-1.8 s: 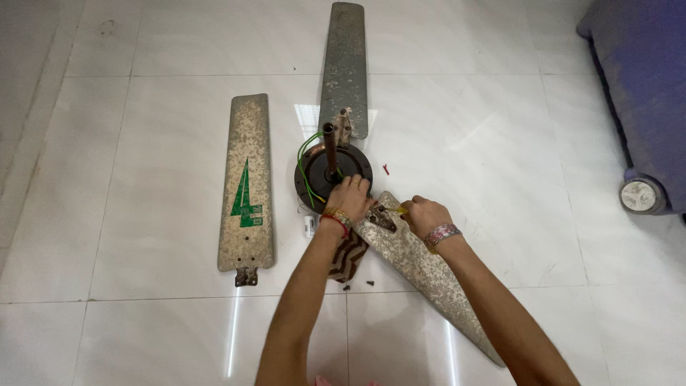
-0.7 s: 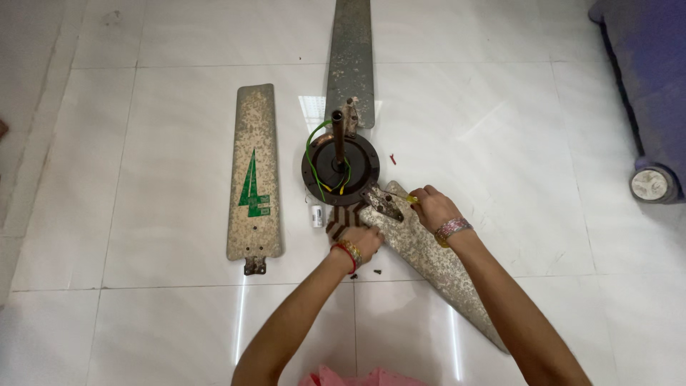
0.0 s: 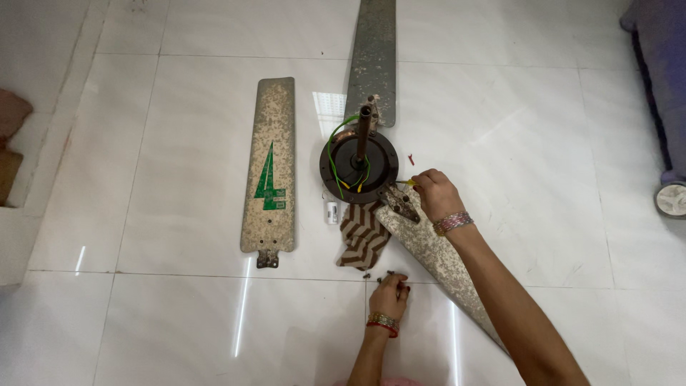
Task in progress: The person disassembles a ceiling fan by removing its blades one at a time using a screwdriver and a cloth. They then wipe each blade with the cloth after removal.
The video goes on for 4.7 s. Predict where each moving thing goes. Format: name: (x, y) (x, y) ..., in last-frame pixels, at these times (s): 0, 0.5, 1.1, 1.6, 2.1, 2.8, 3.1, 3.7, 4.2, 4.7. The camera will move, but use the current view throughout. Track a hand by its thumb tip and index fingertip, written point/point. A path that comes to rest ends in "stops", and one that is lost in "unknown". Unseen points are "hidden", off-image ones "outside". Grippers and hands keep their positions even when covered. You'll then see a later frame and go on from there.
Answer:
yellow screwdriver: (408, 182) (404, 182) (397, 183) (391, 184) (394, 182) (400, 184) (420, 181) (396, 257) (386, 256) (386, 257)
left hand: (405, 287)/(405, 278) (388, 205)/(386, 193) (389, 196)/(388, 183) (385, 191)/(386, 186) (388, 191)/(388, 184) (388, 189)/(383, 186) (388, 194)/(389, 180) (386, 195)/(392, 185) (389, 196)/(390, 184) (397, 195)/(388, 185)
right hand: (417, 186)/(414, 179) (417, 186)/(415, 183) (405, 185)/(404, 183) (391, 187)/(396, 171) (398, 179)/(409, 173) (406, 183)/(410, 179) (434, 180)/(433, 178) (406, 266)/(402, 255) (391, 276)/(392, 262) (384, 281)/(390, 263)

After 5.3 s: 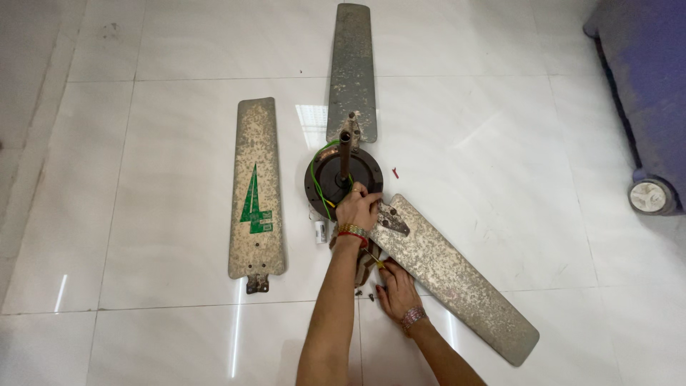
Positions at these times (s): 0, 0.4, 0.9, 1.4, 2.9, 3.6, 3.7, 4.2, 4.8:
speckled fan blade with green logo: (452, 277) (452, 277) (452, 277) (452, 277) (452, 277) (486, 262) (510, 246) (517, 130) (455, 171)
left hand: (377, 204)/(379, 195) (382, 202)/(373, 191) (381, 202)/(372, 190) (384, 198)/(371, 191) (374, 281)/(380, 277) (405, 236)/(409, 228) (411, 230)/(416, 225) (435, 219)/(436, 217) (404, 215)/(394, 208)
right hand: (378, 287)/(382, 269) (378, 287)/(382, 268) (377, 286)/(382, 268) (379, 285)/(383, 267) (398, 281)/(401, 266) (448, 252)/(441, 253) (456, 246)/(447, 242) (465, 230)/(463, 225) (470, 232)/(471, 228)

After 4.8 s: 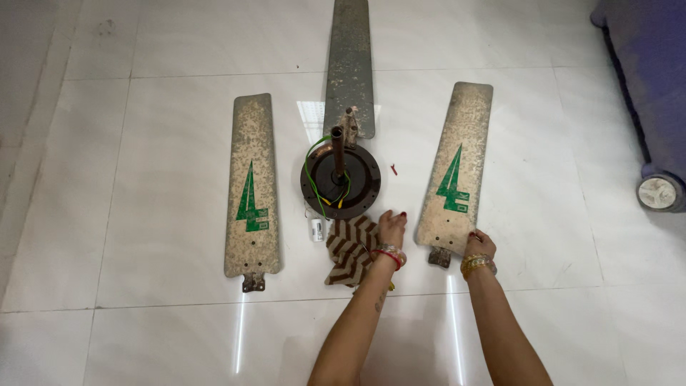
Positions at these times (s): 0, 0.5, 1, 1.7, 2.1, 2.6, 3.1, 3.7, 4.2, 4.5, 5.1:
yellow screwdriver: (390, 285) (390, 285) (390, 285) (390, 285) (385, 280) (385, 271) (396, 224) (385, 224) (381, 229) (381, 219) (371, 222)
grey fan blade with green logo: (349, 68) (349, 68) (380, 76) (483, 192) (474, 261) stops
dark round fan motor with rod and wires: (340, 180) (343, 178) (341, 178) (342, 189) (345, 197) stops
left hand: (403, 215)/(393, 209) (352, 199)/(315, 218) (341, 198)/(306, 199) (320, 196)/(295, 190) (332, 214)/(304, 200) (361, 224)/(376, 210) (363, 227)/(372, 212) (361, 235)/(370, 213) (360, 229)/(372, 212) (361, 227)/(372, 212) (373, 219)/(373, 209)
right hand: (471, 232)/(472, 229) (434, 182)/(437, 173) (392, 137)/(402, 131) (408, 213)/(409, 213) (388, 257)/(394, 250) (391, 276)/(392, 265) (407, 224)/(408, 217) (397, 219)/(394, 214) (385, 228)/(381, 219) (381, 219)/(380, 205) (380, 215)/(368, 202)

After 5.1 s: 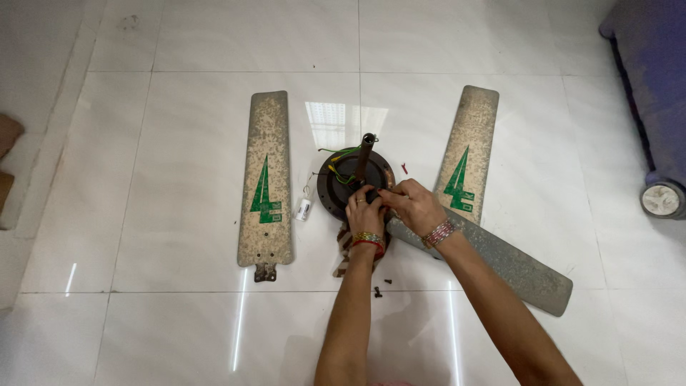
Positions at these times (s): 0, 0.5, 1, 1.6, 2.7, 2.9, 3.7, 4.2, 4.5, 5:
yellow screwdriver: (388, 204) (392, 206) (389, 204) (387, 204) (389, 200) (387, 202) (388, 196) (367, 208) (363, 205) (370, 202)
left hand: (384, 208)/(384, 199) (383, 207)/(383, 199) (379, 207)/(378, 199) (378, 209)/(382, 201) (382, 209)/(385, 200) (386, 208)/(382, 202) (382, 210)/(385, 196) (382, 208)/(376, 199) (381, 200)/(370, 189) (373, 202)/(375, 195)
right hand: (393, 203)/(382, 190) (399, 200)/(386, 195) (393, 204)/(387, 194) (386, 207)/(382, 198) (394, 201)/(388, 193) (390, 200)/(387, 191) (395, 199)/(388, 185) (387, 207)/(382, 197) (378, 216)/(366, 204) (380, 209)/(379, 200)

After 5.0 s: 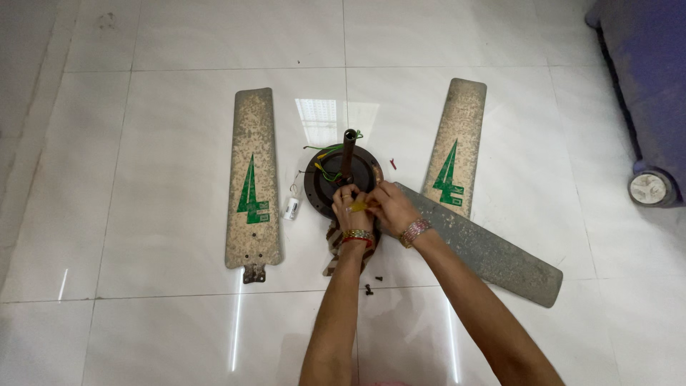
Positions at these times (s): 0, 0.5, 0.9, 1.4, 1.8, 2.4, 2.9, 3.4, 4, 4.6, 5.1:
yellow screwdriver: (361, 202) (405, 191) (414, 183) (402, 181) (401, 180) (392, 182) (389, 181) (387, 187) stops
left hand: (365, 201)/(366, 194) (378, 190)/(371, 192) (390, 287)/(387, 267) (373, 212)/(378, 191) (371, 213)/(378, 191) (372, 217)/(379, 192) (373, 220)/(380, 191) (382, 207)/(378, 184) (388, 190)/(386, 173) (388, 195)/(387, 180) (385, 193)/(385, 180)
right hand: (371, 209)/(370, 200) (407, 201)/(410, 194) (409, 187)/(427, 166) (399, 183)/(406, 166) (394, 179)/(406, 160) (391, 181)/(390, 170) (391, 180)/(387, 173) (393, 185)/(384, 178) (391, 190)/(385, 175) (392, 187)/(391, 173) (389, 196)/(384, 179)

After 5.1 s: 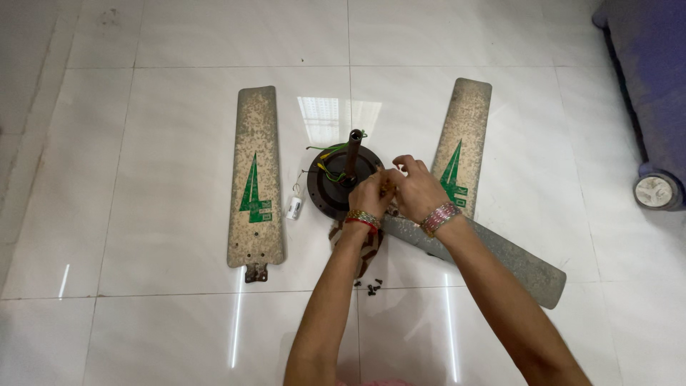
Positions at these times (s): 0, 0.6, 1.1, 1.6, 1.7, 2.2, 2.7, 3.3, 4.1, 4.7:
yellow screwdriver: (388, 184) (375, 205) (379, 233) (398, 240) (398, 240) (398, 240) (398, 240) (398, 240) (398, 240) hidden
grey fan blade with green logo: (479, 246) (479, 246) (479, 246) (479, 246) (479, 246) (479, 246) (472, 241) (477, 235) (487, 232) (437, 226)
brown zigzag striped cloth: (368, 248) (368, 248) (368, 248) (368, 248) (368, 248) (368, 248) (334, 245) (378, 226) (503, 258) (398, 259)
left hand: (389, 192)/(389, 178) (386, 214)/(379, 213) (391, 241)/(380, 243) (375, 236)/(366, 235) (373, 239)/(362, 232) (382, 285)/(375, 273) (354, 276)/(343, 266) (369, 262)/(362, 246) (400, 204)/(402, 201) (335, 234)/(337, 231)
right hand: (393, 194)/(389, 177) (387, 190)/(389, 186) (383, 190)/(387, 183) (385, 196)/(381, 185) (385, 199)/(379, 188) (381, 183)/(376, 177) (396, 201)/(392, 197) (375, 272)/(372, 243) (472, 257)/(477, 242) (365, 255)/(365, 233)

